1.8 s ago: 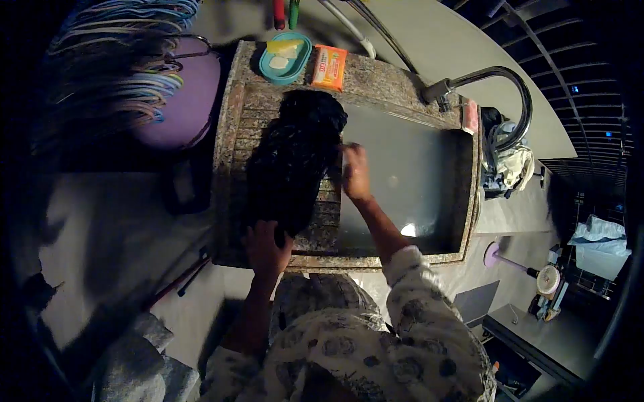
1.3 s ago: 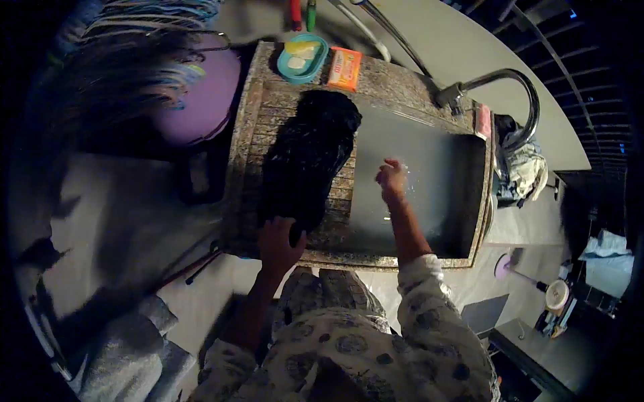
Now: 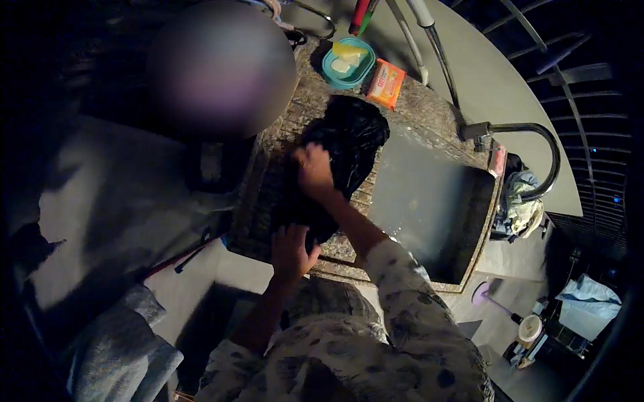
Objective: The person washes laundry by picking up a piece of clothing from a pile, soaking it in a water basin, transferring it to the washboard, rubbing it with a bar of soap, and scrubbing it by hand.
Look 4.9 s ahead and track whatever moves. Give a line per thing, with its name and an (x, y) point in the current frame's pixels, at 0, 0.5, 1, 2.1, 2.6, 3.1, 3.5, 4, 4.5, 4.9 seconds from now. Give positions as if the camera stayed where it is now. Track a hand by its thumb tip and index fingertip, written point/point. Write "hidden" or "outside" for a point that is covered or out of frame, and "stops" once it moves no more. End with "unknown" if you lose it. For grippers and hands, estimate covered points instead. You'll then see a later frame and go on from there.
left hand: (314, 244)/(305, 230) (316, 245)/(306, 229) (317, 246)/(306, 228) (315, 244)/(306, 228) (313, 243)/(305, 227) (316, 243)/(306, 229) (315, 243)/(306, 228) (315, 244)/(307, 227) (313, 242)/(306, 227) (305, 224)/(297, 215)
right hand: (302, 161)/(297, 157) (307, 149)/(305, 140) (301, 149)/(303, 138) (312, 124)/(313, 119) (314, 153)/(307, 133) (312, 181)/(303, 160) (321, 155)/(309, 132) (336, 140)/(327, 124) (352, 153)/(338, 143) (347, 225)/(340, 197)

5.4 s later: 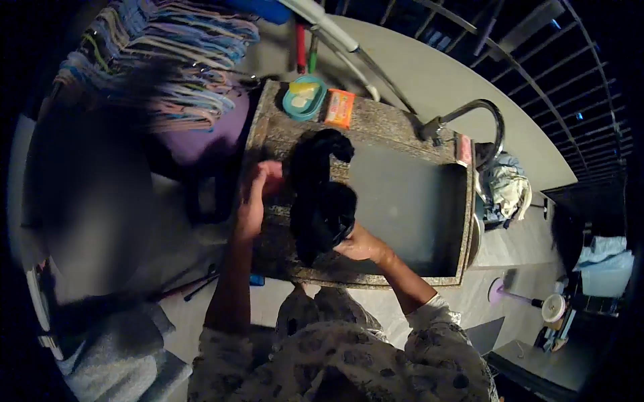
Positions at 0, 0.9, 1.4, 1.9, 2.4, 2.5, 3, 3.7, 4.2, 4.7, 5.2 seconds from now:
black wet garment: (320, 199) (294, 204) (305, 204) (313, 196) (312, 194) (311, 194) (311, 199) (314, 201) (314, 199) (309, 204) (308, 202)
left hand: (263, 169)/(277, 166) (294, 242)/(281, 228) (282, 197)/(281, 183) (303, 245)/(290, 220) (319, 226)/(318, 211) (314, 234)/(311, 219) (308, 246)/(300, 233) (309, 247)/(301, 232) (299, 236)/(300, 224) (312, 272)/(311, 259) (304, 223)/(292, 211)
right hand: (323, 244)/(314, 223) (315, 160)/(312, 164) (335, 164)/(329, 167) (375, 190)/(377, 181) (344, 193)/(343, 182) (316, 207)/(310, 192) (299, 194)/(296, 186) (304, 183)/(300, 172) (337, 166)/(343, 161) (325, 160)/(330, 157) (344, 155)/(342, 159)

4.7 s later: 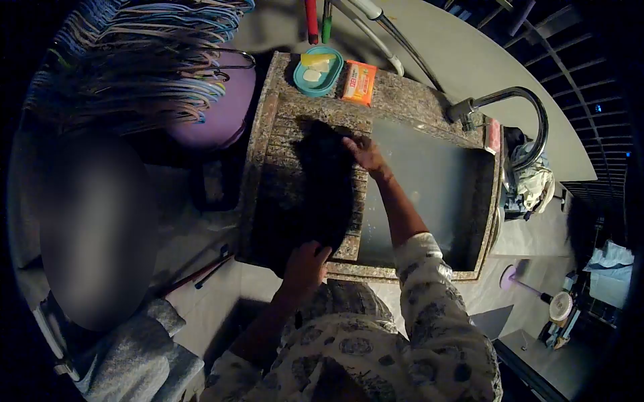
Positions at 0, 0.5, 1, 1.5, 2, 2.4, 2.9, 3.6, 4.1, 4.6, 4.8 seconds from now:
left hand: (327, 267)/(326, 253) (319, 212)/(305, 198) (308, 159)/(299, 170) (320, 148)/(316, 156) (312, 115)/(307, 102) (334, 222)/(319, 201) (323, 249)/(313, 241) stops
right hand: (342, 141)/(348, 137) (365, 137)/(362, 142) (363, 162)/(370, 156) (362, 153)/(361, 143) (363, 139)/(365, 136) (399, 191)/(406, 179) (310, 203)/(297, 195) (299, 148)/(298, 140) (305, 158)/(300, 141) (314, 202)/(301, 194) (324, 176)/(312, 168)

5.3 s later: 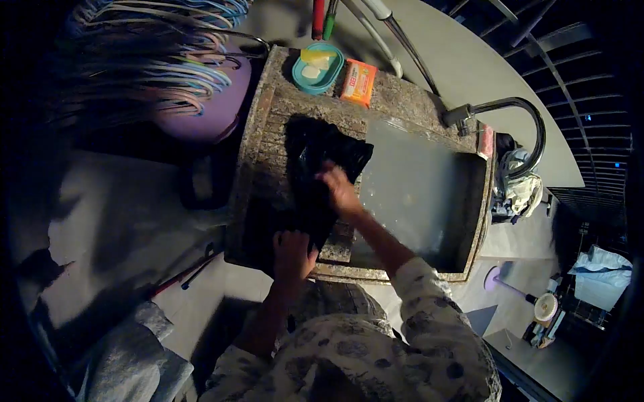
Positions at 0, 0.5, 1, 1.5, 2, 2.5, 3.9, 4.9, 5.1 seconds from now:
left hand: (313, 248)/(304, 239) (314, 240)/(305, 231) (323, 235)/(311, 215) (311, 250)/(296, 229) (305, 240)/(295, 231) (301, 237)/(290, 225) (304, 236)/(293, 226) (301, 233)/(293, 229) (286, 230)/(284, 222)
right hand: (332, 187)/(319, 176) (373, 143)/(377, 140) (364, 149)/(365, 152) (310, 121)/(311, 120) (390, 193)/(396, 185) (298, 203)/(291, 196) (310, 121)/(309, 115) (368, 156)/(373, 146) (369, 148)/(373, 143)

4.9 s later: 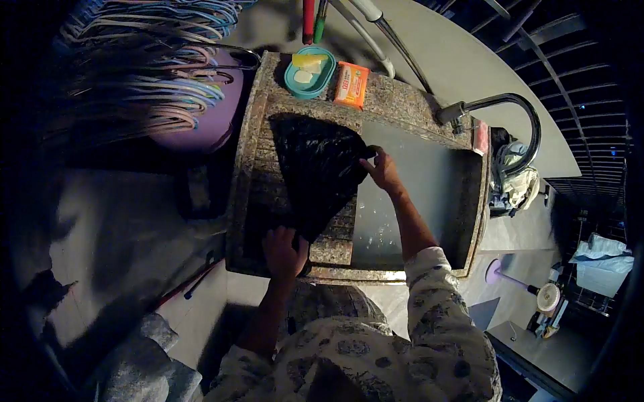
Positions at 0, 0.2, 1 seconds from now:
black wet garment: (317, 173) (317, 177) (299, 201)
left hand: (301, 238)/(292, 235) (285, 237)/(283, 229) (296, 262)/(278, 239)
right hand: (364, 158)/(368, 148) (365, 150)/(368, 145) (380, 163)/(382, 163)

